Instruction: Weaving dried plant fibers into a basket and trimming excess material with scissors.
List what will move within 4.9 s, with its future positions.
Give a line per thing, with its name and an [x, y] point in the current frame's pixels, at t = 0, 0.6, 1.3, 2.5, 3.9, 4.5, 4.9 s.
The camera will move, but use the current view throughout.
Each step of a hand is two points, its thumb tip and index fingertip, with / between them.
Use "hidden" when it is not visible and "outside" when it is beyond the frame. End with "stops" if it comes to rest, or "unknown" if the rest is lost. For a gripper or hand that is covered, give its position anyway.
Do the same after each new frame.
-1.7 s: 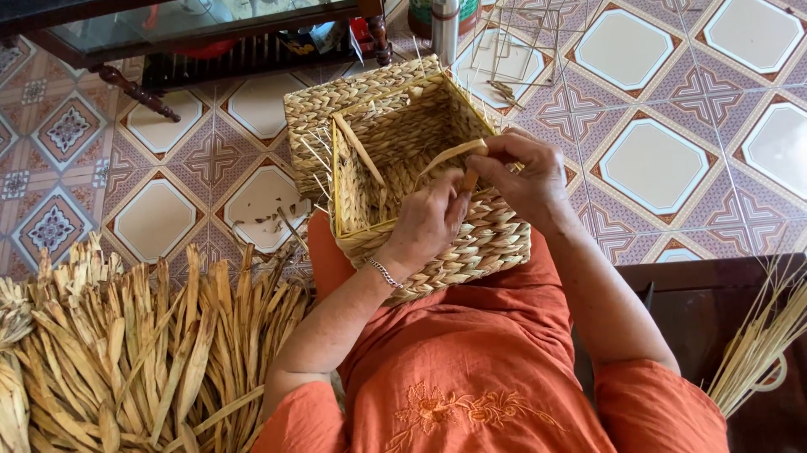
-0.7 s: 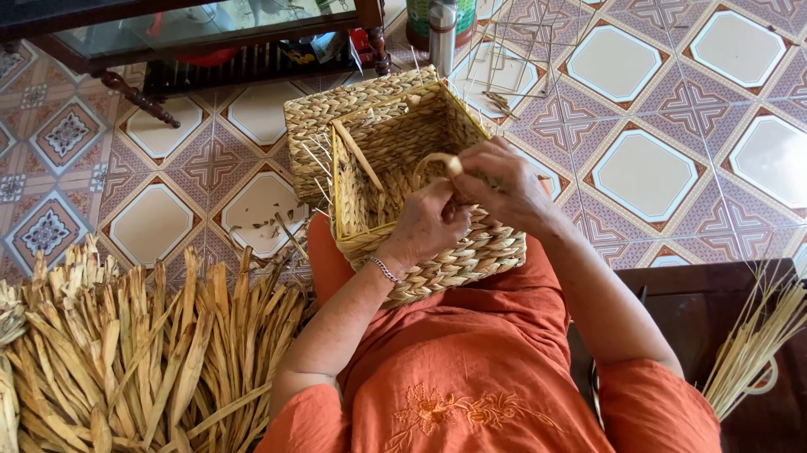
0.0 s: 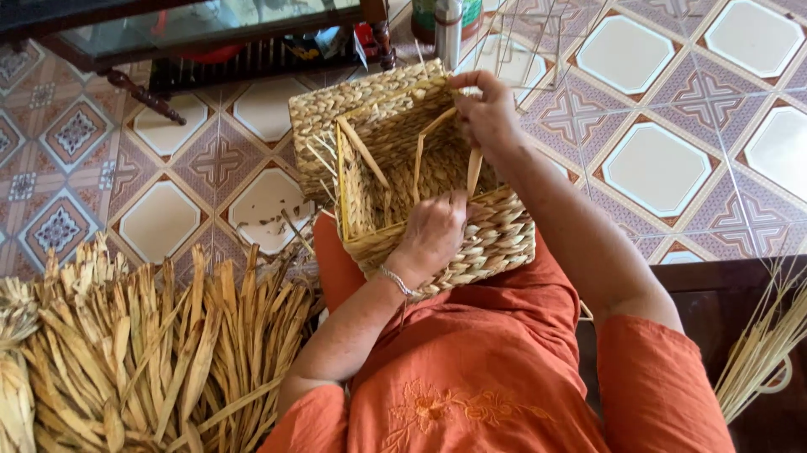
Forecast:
dried fiber weaving strand: [441, 120] [448, 102] [522, 48] [412, 132] [625, 170] [563, 256] [482, 207]
left hand: [460, 208]/[459, 200] [478, 205]/[461, 209] [476, 199]/[470, 189] [454, 163]/[472, 186] [479, 200]/[480, 198] [483, 207]/[481, 196] [484, 211]/[479, 201]
right hand: [457, 96]/[452, 83] [470, 78]/[466, 56] [546, 76]/[548, 23] [497, 194]/[533, 146] [680, 241]/[663, 219] [575, 245]/[571, 240] [500, 220]/[502, 213]

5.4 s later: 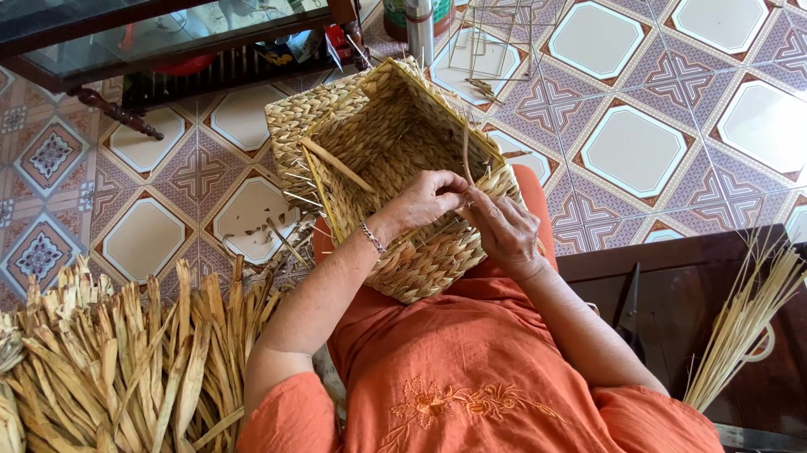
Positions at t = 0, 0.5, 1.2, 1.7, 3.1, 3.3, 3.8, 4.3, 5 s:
dried fiber weaving strand: [468, 174] [466, 172] [466, 213] [484, 227] [464, 211] [448, 205] [422, 214] [448, 203] [458, 205]
left hand: [461, 198]/[469, 191] [460, 202]/[470, 196] [463, 196]/[472, 190] [455, 191]/[457, 189] [456, 201]/[452, 197] [443, 203]/[437, 205] [411, 217]/[403, 226] [451, 204]/[453, 200] [446, 211]/[448, 205]
right hand: [472, 208]/[473, 188] [470, 213]/[471, 195] [470, 216]/[472, 197] [473, 213]/[479, 197] [460, 227]/[492, 181] [462, 220]/[492, 181] [464, 215]/[491, 186] [458, 208]/[503, 180] [475, 190]/[508, 172]

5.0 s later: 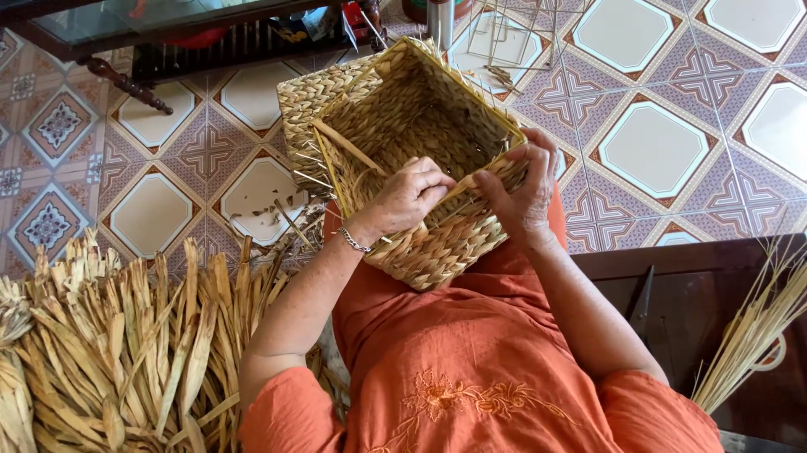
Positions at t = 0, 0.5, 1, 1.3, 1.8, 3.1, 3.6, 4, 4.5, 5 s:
open woven basket: [420, 164] [427, 156] [440, 154] [443, 154] [447, 149] [442, 157] stops
dried fiber weaving strand: [460, 187] [469, 195] [510, 181] [504, 199] [504, 202] [436, 208] [418, 150] [520, 204] [449, 283] [460, 218]
left hand: [448, 193]/[450, 187] [463, 191]/[471, 185] [487, 168]/[494, 162] [491, 163]/[498, 154] [493, 163]/[499, 152] [458, 166]/[447, 186] [414, 136]/[410, 135] [483, 194]/[474, 178] [476, 179]/[472, 174] [458, 186]/[439, 177]
right hand: [477, 173]/[512, 155] [476, 210]/[493, 202] [518, 188]/[503, 192] [511, 207]/[509, 230] [501, 221]/[510, 242] [479, 193]/[476, 191] [501, 186]/[502, 195] [521, 221]/[516, 229] [459, 361]/[467, 344] [476, 188]/[463, 183]

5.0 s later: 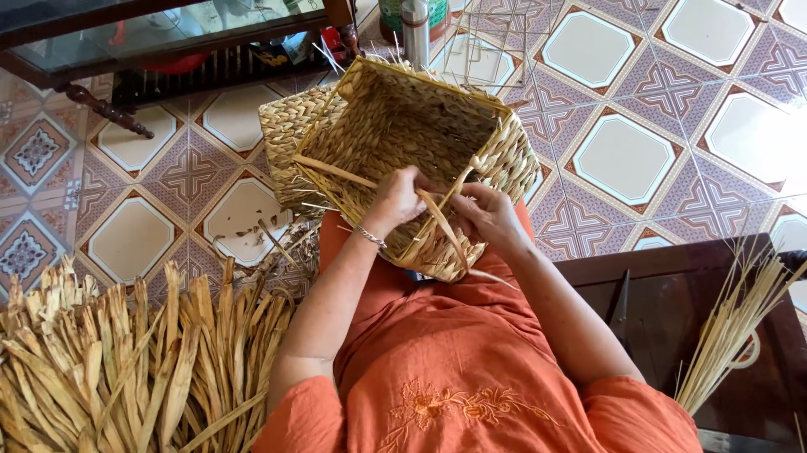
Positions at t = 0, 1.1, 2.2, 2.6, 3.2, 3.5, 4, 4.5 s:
open woven basket: [420, 164] [420, 160] [417, 157] [420, 154] [420, 153] [424, 155] [420, 146] [417, 149]
dried fiber weaving strand: [444, 226] [486, 219] [399, 211] [467, 194] [473, 239] [421, 285] [440, 184] [386, 167]
left hand: [441, 195]/[422, 187] [476, 172]/[459, 187] [439, 194]/[434, 189] [417, 164]/[417, 161] [451, 191]/[451, 180] [470, 194]/[456, 180] [435, 189]/[425, 154] [336, 129]/[353, 134]
right hand: [457, 196]/[445, 192] [489, 248]/[495, 257] [457, 190]/[443, 185] [463, 209]/[474, 205] [463, 285]/[492, 292] [429, 360]/[442, 331] [462, 189]/[450, 170] [454, 196]/[457, 201]

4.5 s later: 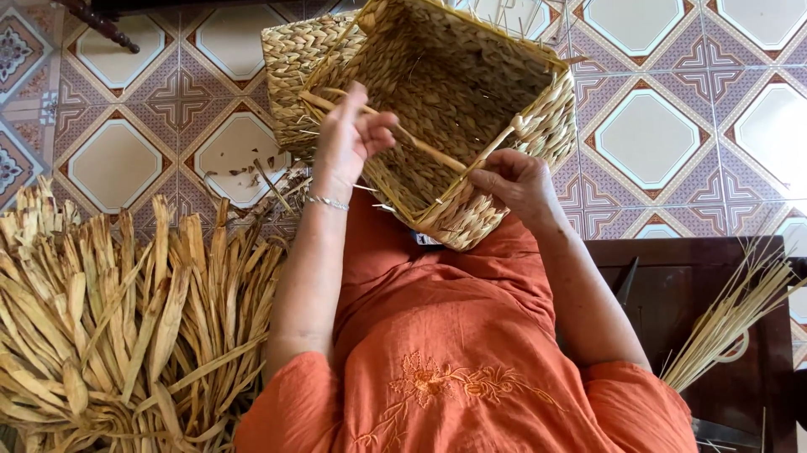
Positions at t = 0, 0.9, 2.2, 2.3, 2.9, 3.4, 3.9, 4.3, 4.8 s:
dried fiber weaving strand: [403, 132] [495, 159] [414, 118] [474, 162] [487, 168] [490, 193] [410, 170] [422, 119] [495, 153]
left hand: [354, 82]/[370, 89] [461, 168]/[461, 168] [461, 148]/[454, 161] [468, 150]/[462, 159] [470, 174]/[471, 164] [478, 178]/[475, 156] [462, 154]/[460, 154] [461, 145]/[460, 156] [473, 177]/[470, 159]
right hand: [475, 174]/[477, 179] [500, 192]/[519, 204] [483, 169]/[480, 161] [485, 170]/[490, 159] [485, 185]/[496, 174] [474, 243]/[502, 245] [480, 198]/[476, 219] [486, 166]/[489, 133] [483, 176]/[499, 170]

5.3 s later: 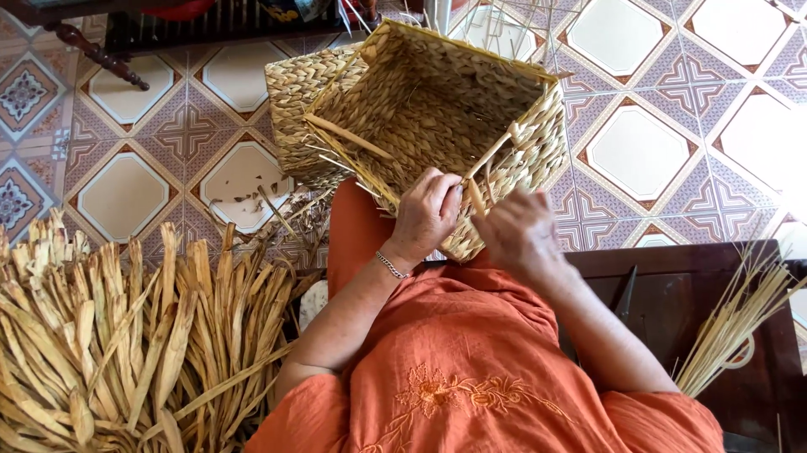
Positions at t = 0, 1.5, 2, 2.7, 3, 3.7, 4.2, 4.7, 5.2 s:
open woven basket: [439, 136] [437, 139] [458, 130] [487, 138] [459, 130] [429, 101] [413, 116] [433, 112] [429, 116]
dried fiber weaving strand: [478, 201] [484, 112] [481, 199] [511, 212] [501, 137] stops
black-handled scissors: [623, 302] [623, 302] [623, 302] [623, 302] [624, 315] [652, 264] [505, 207] [459, 196] [446, 197]
left hand: [458, 188]/[456, 181] [463, 196]/[468, 177] [471, 179]/[467, 174] [471, 154]/[462, 158] [433, 119]/[435, 120] [388, 163]/[388, 156] [405, 158]/[403, 152] [407, 137]/[406, 138] [409, 129]/[400, 133]
right hand: [472, 217]/[494, 235] [478, 187]/[481, 165] [480, 217]/[497, 218] [596, 266]/[606, 256] [612, 350]/[624, 345] [641, 282]/[673, 276] [530, 230]/[535, 193] [482, 215]/[488, 180] [472, 214]/[469, 182]

